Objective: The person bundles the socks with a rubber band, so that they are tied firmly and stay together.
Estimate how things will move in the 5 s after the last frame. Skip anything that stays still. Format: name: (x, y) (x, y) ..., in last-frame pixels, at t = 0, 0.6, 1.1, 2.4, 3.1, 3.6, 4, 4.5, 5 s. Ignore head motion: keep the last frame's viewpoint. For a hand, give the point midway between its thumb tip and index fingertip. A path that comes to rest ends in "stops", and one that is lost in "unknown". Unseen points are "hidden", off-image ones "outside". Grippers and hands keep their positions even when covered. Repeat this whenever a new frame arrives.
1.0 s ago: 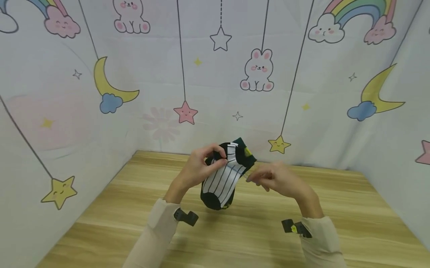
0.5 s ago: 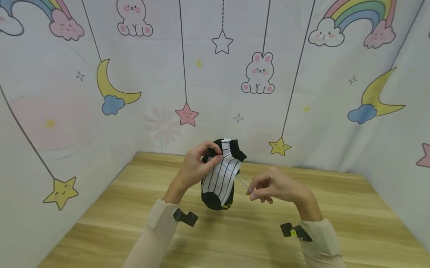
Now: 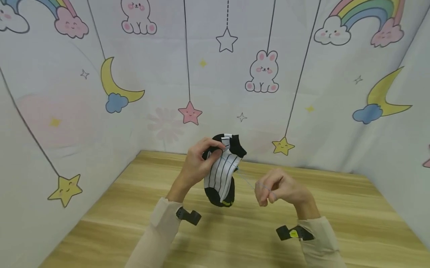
bundle of striped and dark socks: (222, 170) (219, 161) (221, 164) (227, 185) (228, 189) (226, 188) (228, 185) (238, 173) (237, 174)
thin blue rubber band: (246, 179) (263, 165) (255, 154) (261, 164) (248, 162) (238, 165) (240, 165) (250, 157) (248, 160)
left hand: (219, 151) (213, 140) (218, 144) (233, 168) (240, 174) (237, 163) (234, 154) (232, 151) (234, 156)
right hand: (262, 199) (270, 149) (272, 146) (249, 157) (235, 169) (233, 165) (242, 159) (257, 151) (254, 152)

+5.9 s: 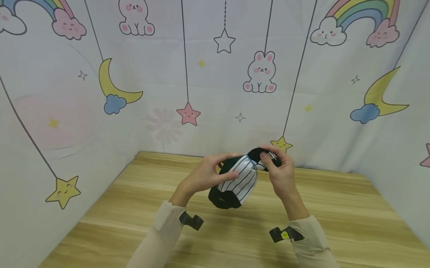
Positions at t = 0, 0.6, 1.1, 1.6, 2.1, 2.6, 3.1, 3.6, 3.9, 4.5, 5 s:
bundle of striped and dark socks: (241, 176) (248, 172) (250, 170) (249, 169) (246, 170) (243, 177) (242, 186) (241, 189) (238, 191) (237, 196) (237, 199)
thin blue rubber band: (253, 162) (261, 157) (264, 155) (264, 155) (265, 164) (262, 175) (260, 183) (259, 188) (255, 191) (253, 197) (253, 198)
left hand: (237, 165) (236, 165) (235, 171) (231, 168) (223, 159) (222, 164) (223, 169) (223, 173) (222, 179) (222, 184) (222, 189)
right hand: (255, 151) (264, 147) (269, 144) (270, 145) (266, 156) (261, 168) (260, 175) (260, 182) (256, 185) (257, 187) (258, 192)

